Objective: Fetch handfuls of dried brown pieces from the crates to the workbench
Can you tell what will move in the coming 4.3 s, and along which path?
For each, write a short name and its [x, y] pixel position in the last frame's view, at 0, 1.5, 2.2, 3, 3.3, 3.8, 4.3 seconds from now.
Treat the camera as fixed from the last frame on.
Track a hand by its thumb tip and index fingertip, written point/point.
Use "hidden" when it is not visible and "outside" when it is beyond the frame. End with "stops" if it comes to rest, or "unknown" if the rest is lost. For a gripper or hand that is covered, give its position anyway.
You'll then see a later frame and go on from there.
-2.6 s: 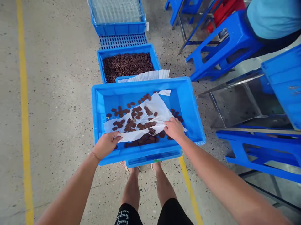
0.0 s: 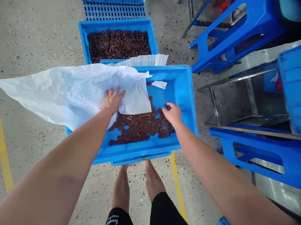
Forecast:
white paper sheet: [82, 92] [82, 97] [82, 100] stops
handful of flat brown oval pieces: hidden hidden [136, 128] [133, 134] [133, 135] [137, 134] [134, 135]
left hand: [119, 99]/[124, 91] [128, 106]/[130, 101] [125, 127]/[119, 128] [129, 125]/[128, 128] [131, 125]/[134, 129] [134, 127]/[134, 129] [134, 126]/[135, 129]
right hand: [163, 106]/[165, 101] [145, 94]/[145, 92] [150, 122]/[153, 119] [136, 124]/[138, 124] [130, 126]/[130, 128] [158, 123]/[160, 123] [134, 128]/[133, 129]

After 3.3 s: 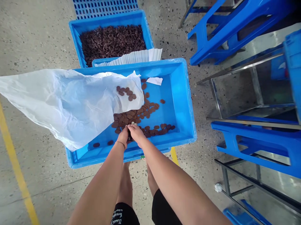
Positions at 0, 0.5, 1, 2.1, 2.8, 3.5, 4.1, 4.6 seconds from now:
handful of flat brown oval pieces: [130, 134] [134, 133] [131, 134] [105, 143] [112, 141] [134, 136] [136, 135] [130, 135]
left hand: [128, 124]/[131, 128] [131, 126]/[131, 127] [130, 125]/[132, 127] [108, 130]/[108, 136] [114, 129]/[116, 134] [138, 125]/[140, 128] [139, 127]/[140, 131] [133, 126]/[134, 130]
right hand: [126, 125]/[127, 127] [155, 121]/[157, 120] [130, 127]/[130, 128] [120, 137]/[121, 125] [134, 135]/[133, 131] [134, 136]/[133, 129] [144, 137]/[146, 126] [144, 137]/[144, 134]

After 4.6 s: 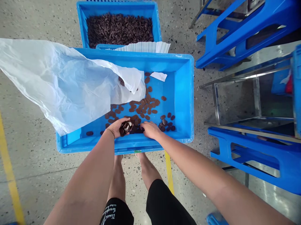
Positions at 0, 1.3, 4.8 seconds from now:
handful of flat brown oval pieces: [127, 128] [115, 123] hidden
left hand: [131, 119]/[131, 123] [114, 112]/[116, 114] unknown
right hand: [141, 131]/[141, 129] [133, 130]/[126, 124] unknown

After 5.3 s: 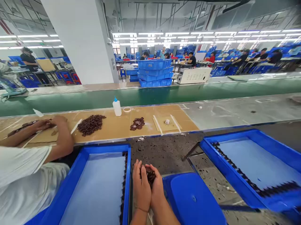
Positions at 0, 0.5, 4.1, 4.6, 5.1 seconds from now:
handful of flat brown oval pieces: [150, 176] [144, 120] hidden hidden hidden
left hand: [142, 165]/[141, 159] [141, 117]/[141, 116] unknown

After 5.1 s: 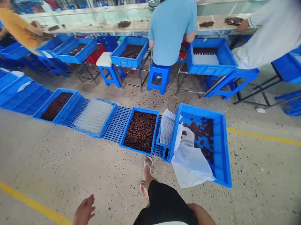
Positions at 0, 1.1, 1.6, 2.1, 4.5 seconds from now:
handful of small dark brown pieces: hidden [136, 139] [136, 138] [135, 133] [134, 131]
right hand: [187, 214]/[186, 218] [138, 131]/[141, 130] [136, 132]/[138, 132] [133, 131]/[137, 130] [132, 130]/[135, 129]

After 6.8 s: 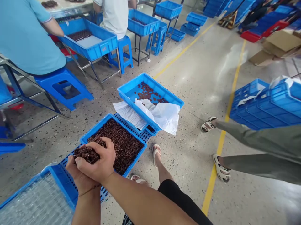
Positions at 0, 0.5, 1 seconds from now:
handful of small dark brown pieces: [88, 153] [129, 108] [282, 25]
left hand: [71, 154]/[86, 148] [103, 106]/[120, 104] [250, 26]/[258, 26]
right hand: [78, 158]/[85, 147] [118, 110]/[124, 97] outside

